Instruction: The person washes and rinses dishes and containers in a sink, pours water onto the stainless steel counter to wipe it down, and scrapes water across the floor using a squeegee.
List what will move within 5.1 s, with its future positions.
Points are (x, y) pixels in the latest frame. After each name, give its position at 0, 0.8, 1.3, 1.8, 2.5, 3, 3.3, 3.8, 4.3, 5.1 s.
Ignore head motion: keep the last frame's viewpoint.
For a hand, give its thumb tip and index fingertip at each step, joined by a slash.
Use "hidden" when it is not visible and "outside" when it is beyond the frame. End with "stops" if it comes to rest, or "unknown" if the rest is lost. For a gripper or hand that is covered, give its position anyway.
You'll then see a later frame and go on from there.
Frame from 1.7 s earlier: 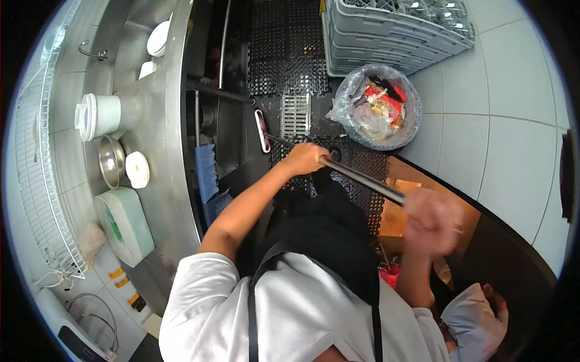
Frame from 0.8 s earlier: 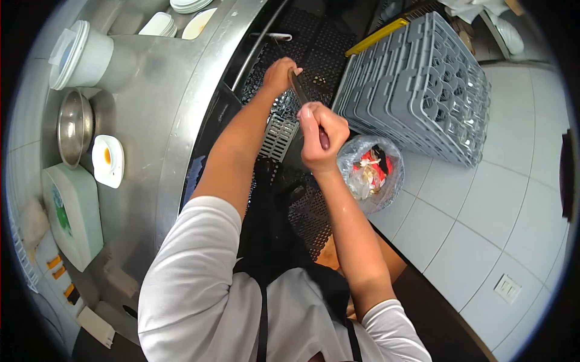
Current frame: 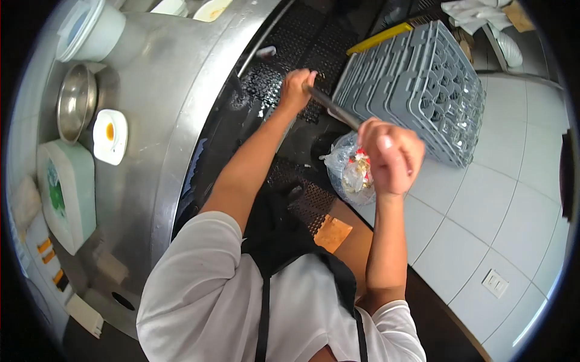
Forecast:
long-handled floor squeegee brush: (321, 98) (396, 299) (435, 247) (460, 193) (440, 177) (448, 183) (448, 183) (435, 173) (436, 177) (247, 301)
left hand: (316, 75)/(306, 83) (376, 213)/(365, 211) (336, 243)/(340, 232) (235, 283)/(233, 283) (229, 286)/(230, 283) (240, 281)/(241, 279) (227, 276)/(227, 273) (244, 292)/(245, 290) (250, 292)/(252, 290) (256, 257)/(239, 249)
right hand: (384, 140)/(390, 160) (430, 310)/(423, 311) (526, 222)/(518, 229) (537, 169)/(530, 173) (530, 167)/(521, 170) (424, 195)/(418, 198) (403, 204)/(401, 204) (522, 165)/(515, 165) (558, 142)/(546, 153) outside

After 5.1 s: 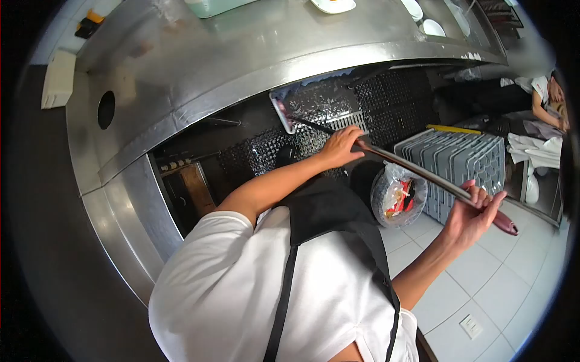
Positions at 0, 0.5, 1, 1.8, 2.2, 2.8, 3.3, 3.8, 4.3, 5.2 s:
long-handled floor squeegee brush: (381, 153) (344, 157) (317, 171) (337, 242) (343, 223) (361, 189) (383, 206) (398, 236) (399, 299) (331, 314)
left hand: (362, 152)/(363, 132) (318, 150)/(322, 149) (298, 154)/(299, 154) (329, 209)/(331, 207) (330, 200)/(332, 200) (346, 171)/(348, 173) (364, 184)/(366, 186) (369, 217)/(377, 216) (261, 153)/(262, 141) (199, 199)/(197, 189)
right hand: (504, 198)/(488, 208) (441, 221)/(431, 228) (361, 199)/(356, 202) (358, 300)/(354, 302) (367, 272)/(364, 273) (380, 234)/(379, 236) (406, 269)/(402, 267) (417, 317)/(409, 315) (415, 313)/(404, 320) (396, 333)/(383, 337)

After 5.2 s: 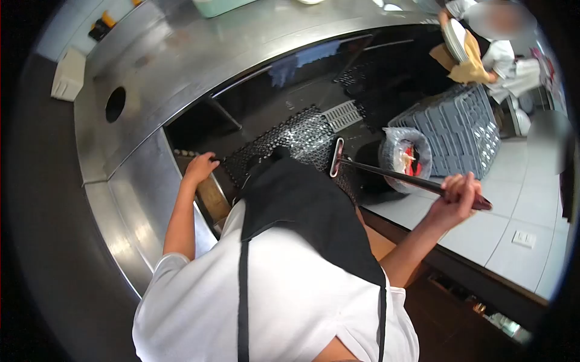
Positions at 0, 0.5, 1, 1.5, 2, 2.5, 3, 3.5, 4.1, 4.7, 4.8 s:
long-handled floor squeegee brush: (399, 176) (318, 139) (278, 114) (263, 92) (237, 60) (260, 28) (377, 30) (484, 74) (486, 25) (461, 37) (455, 42)
left hand: (218, 163)/(214, 155) (187, 152)/(186, 145) (180, 145)/(180, 140) (179, 136)/(180, 131) (181, 121)/(184, 117) (193, 106)/(196, 103) (218, 110)/(220, 107) (348, 69)/(346, 68) (460, 54)/(463, 46) (449, 45)/(449, 45) (439, 48)/(438, 48)
right hand: (471, 176)/(463, 194) (448, 130)/(444, 154) (373, 72)/(379, 97) (344, 43)/(350, 63) (296, 9)/(301, 27) outside (472, 10)/(467, 21) (546, 94)/(537, 87) (512, 38)/(508, 41) (485, 36)/(485, 40) (478, 39)/(479, 42)

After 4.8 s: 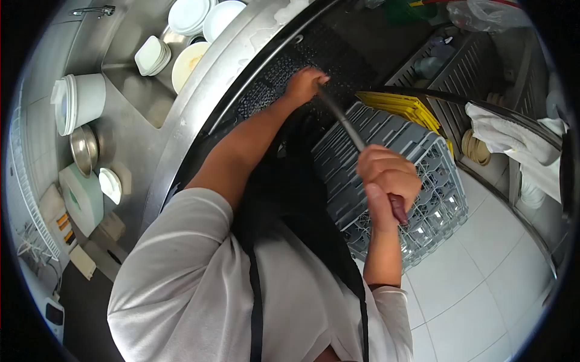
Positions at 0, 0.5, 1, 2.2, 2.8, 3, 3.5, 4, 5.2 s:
long-handled floor squeegee brush: (330, 103) (354, 120) (331, 141) (199, 114) (191, 242) (185, 267) (182, 221) (177, 244) (295, 315)
left hand: (326, 79)/(324, 77) (337, 96)/(329, 99) (312, 117)/(306, 117) (250, 105)/(230, 92) (223, 157)/(217, 161) (201, 207)/(197, 205) (183, 192)/(186, 195) (178, 191)/(179, 197) (280, 311)/(276, 306)
right hand: (368, 193)/(379, 195) (464, 233)/(460, 225) (431, 237)/(433, 228) unknown

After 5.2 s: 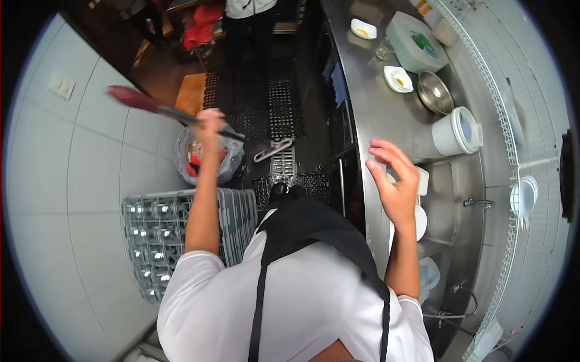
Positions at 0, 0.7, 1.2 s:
long-handled floor squeegee brush: (192, 120) (138, 190) (122, 194)
left hand: (210, 113)/(216, 113) (110, 181)/(120, 187) (126, 190)/(118, 205)
right hand: (371, 166)/(376, 151) (355, 201)/(357, 200) (365, 223)/(366, 223)

